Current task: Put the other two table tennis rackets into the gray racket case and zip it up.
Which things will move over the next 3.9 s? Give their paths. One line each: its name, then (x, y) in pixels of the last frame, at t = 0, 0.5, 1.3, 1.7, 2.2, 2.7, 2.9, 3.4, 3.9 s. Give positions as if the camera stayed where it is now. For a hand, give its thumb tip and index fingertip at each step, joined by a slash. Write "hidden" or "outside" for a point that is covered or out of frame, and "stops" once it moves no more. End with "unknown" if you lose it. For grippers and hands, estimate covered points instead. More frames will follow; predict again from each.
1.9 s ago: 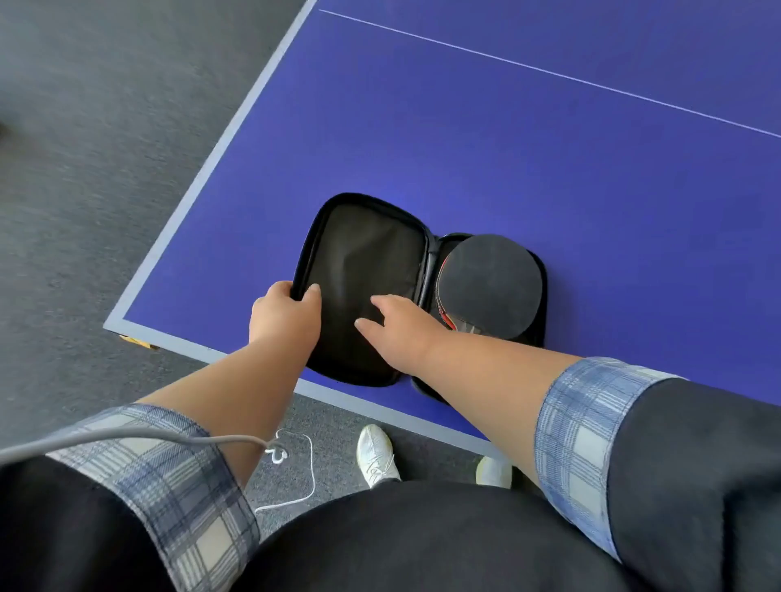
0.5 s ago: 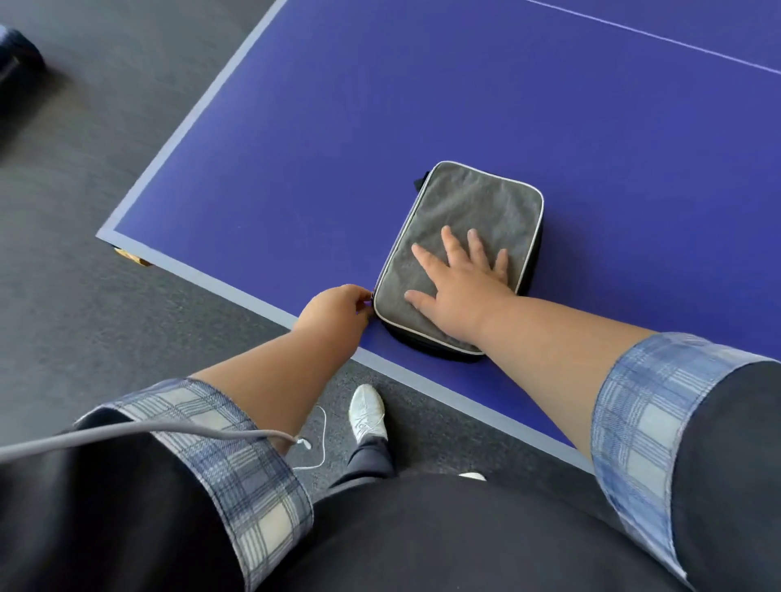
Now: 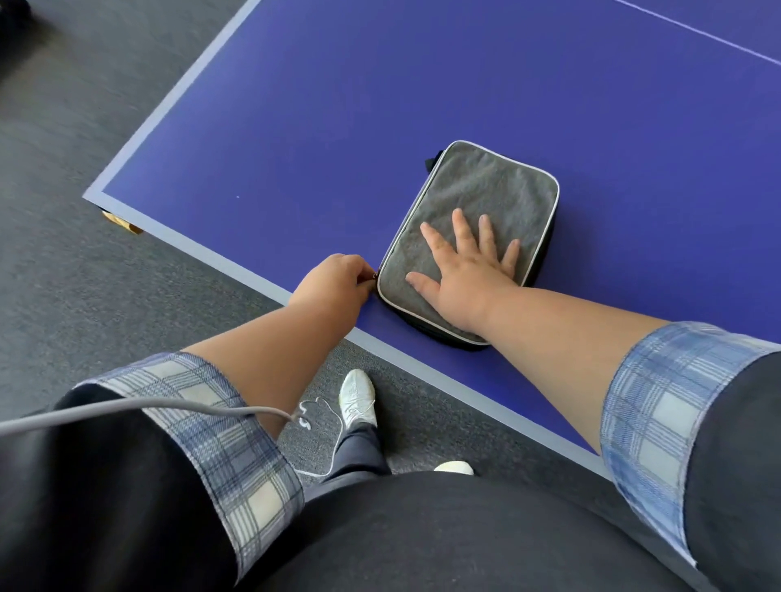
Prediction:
left hand: (372, 279)/(370, 280) (370, 281)/(368, 280) (371, 317)/(373, 318) (447, 346)/(445, 346) (459, 370)/(461, 374) (504, 257)/(521, 221) (506, 260)/(520, 223) (515, 245)/(526, 224) (507, 232)/(510, 228)
right hand: (408, 270)/(426, 221) (409, 270)/(426, 221) (408, 270)/(427, 222) (413, 267)/(428, 224) (448, 347)/(433, 357) (472, 377)/(464, 387) (499, 386)/(485, 389) (565, 340)/(558, 334) (580, 232)/(570, 244)

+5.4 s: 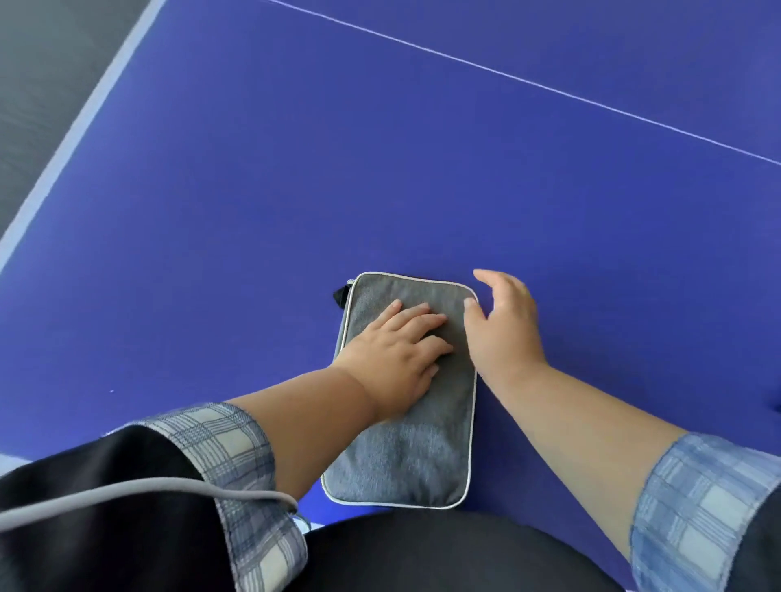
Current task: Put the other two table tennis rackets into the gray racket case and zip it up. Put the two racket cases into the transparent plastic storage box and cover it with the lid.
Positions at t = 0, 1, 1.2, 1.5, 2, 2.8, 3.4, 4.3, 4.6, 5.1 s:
gray racket case: (404, 391) (666, 510) outside outside outside outside outside hidden hidden hidden
left hand: (432, 364)/(442, 345) (643, 413)/(585, 359) outside/(712, 390) outside outside outside outside unknown
right hand: (471, 299)/(473, 273) (723, 568)/(683, 547) outside outside outside outside outside unknown

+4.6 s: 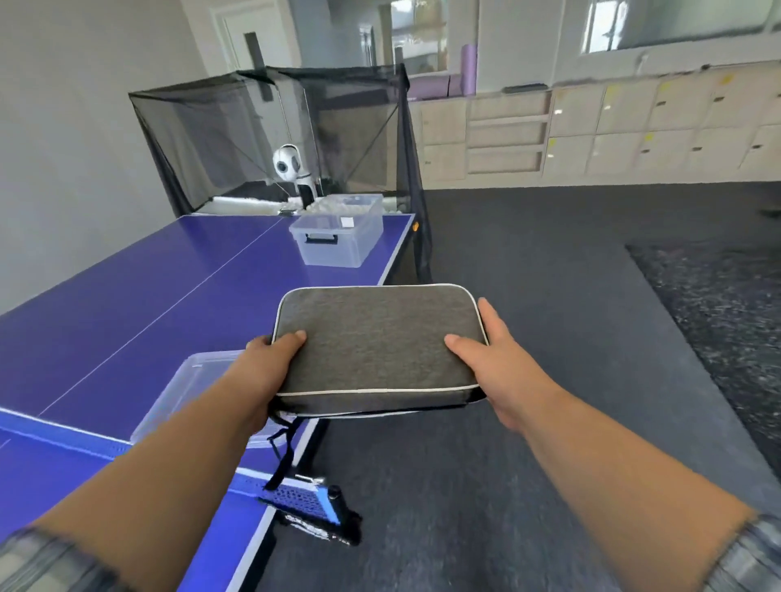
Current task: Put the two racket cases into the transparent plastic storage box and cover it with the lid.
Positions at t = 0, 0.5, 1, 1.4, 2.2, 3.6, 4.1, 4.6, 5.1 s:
gray racket case: (376, 343) (470, 253) (437, 195) (408, 189) (340, 175) (341, 237) stops
black racket case with white logo: (376, 411) (475, 307) (441, 236) (414, 218) hidden (361, 234) (362, 212) hidden hidden
left hand: (305, 326)/(294, 340) (410, 242)/(400, 232) (400, 184)/(389, 178) (389, 181)/(370, 177) (330, 174)/(309, 173) (340, 238)/(320, 244) (336, 216)/(321, 213) (340, 293)/(319, 299) (318, 361)/(299, 362)
right hand: (446, 334)/(474, 295) (524, 232)/(528, 213) (472, 182)/(480, 172) (434, 179)/(439, 172) (358, 168)/(352, 160) (349, 221)/(341, 221) (330, 216)/(316, 214) (315, 258)/(304, 262) (299, 328)/(299, 340)

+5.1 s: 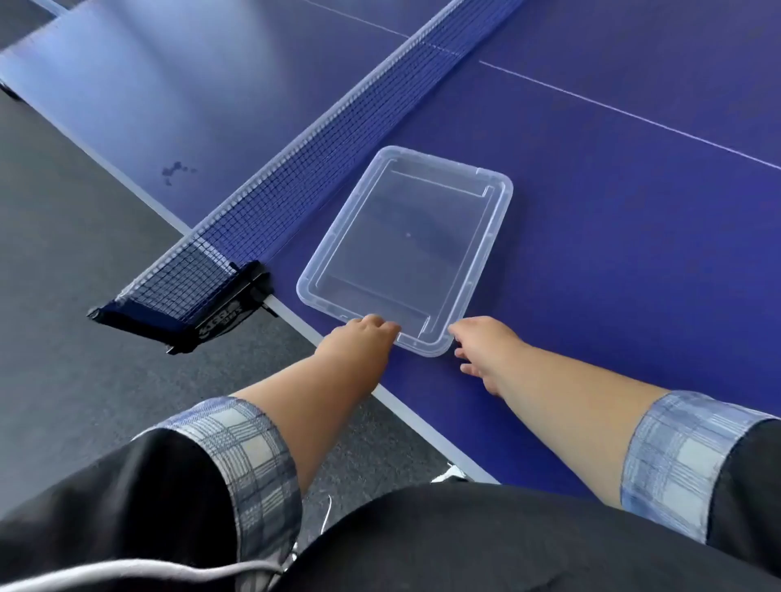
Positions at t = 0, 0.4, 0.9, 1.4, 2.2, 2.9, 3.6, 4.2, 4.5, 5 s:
transparent plastic box lid: (408, 248) (406, 244) (428, 225) (608, 238) outside outside outside outside outside outside
left hand: (372, 354)/(394, 324) (387, 333)/(401, 327) (426, 300)/(447, 298) (666, 414)/(710, 391) unknown
right hand: (456, 333)/(455, 334) (448, 327)/(445, 331) (463, 291)/(463, 290) (712, 390)/(715, 369) unknown

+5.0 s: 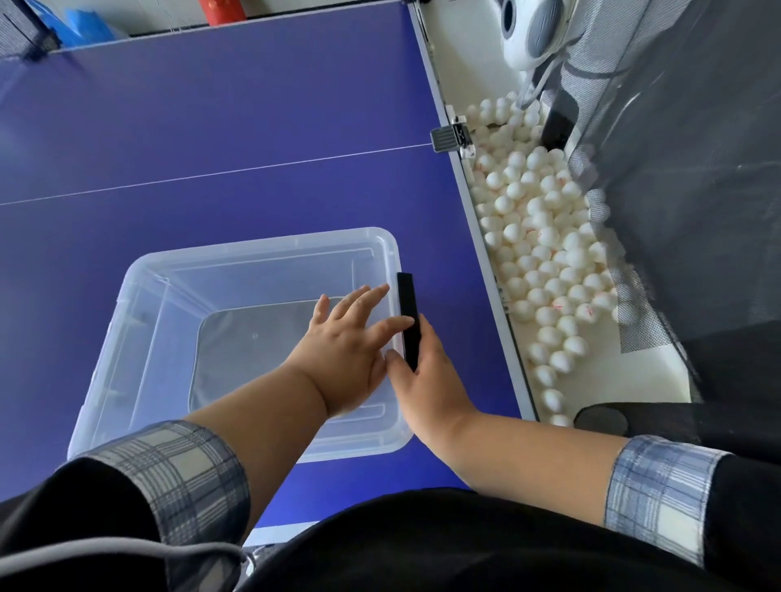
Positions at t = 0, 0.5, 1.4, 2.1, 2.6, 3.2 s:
transparent plastic box lid: (246, 350) (246, 344) (240, 356) (229, 353) (224, 353) (241, 359)
left hand: (386, 352)/(402, 324) (370, 349)/(398, 308) (260, 354)/(271, 308) (90, 330)/(123, 343) (100, 315)/(136, 304) (135, 347)/(156, 299)
right hand: (389, 351)/(407, 314) (378, 363)/(408, 310) (264, 358)/(292, 305) (142, 334)/(167, 288) (143, 332)/(169, 286) (200, 329)/(225, 295)

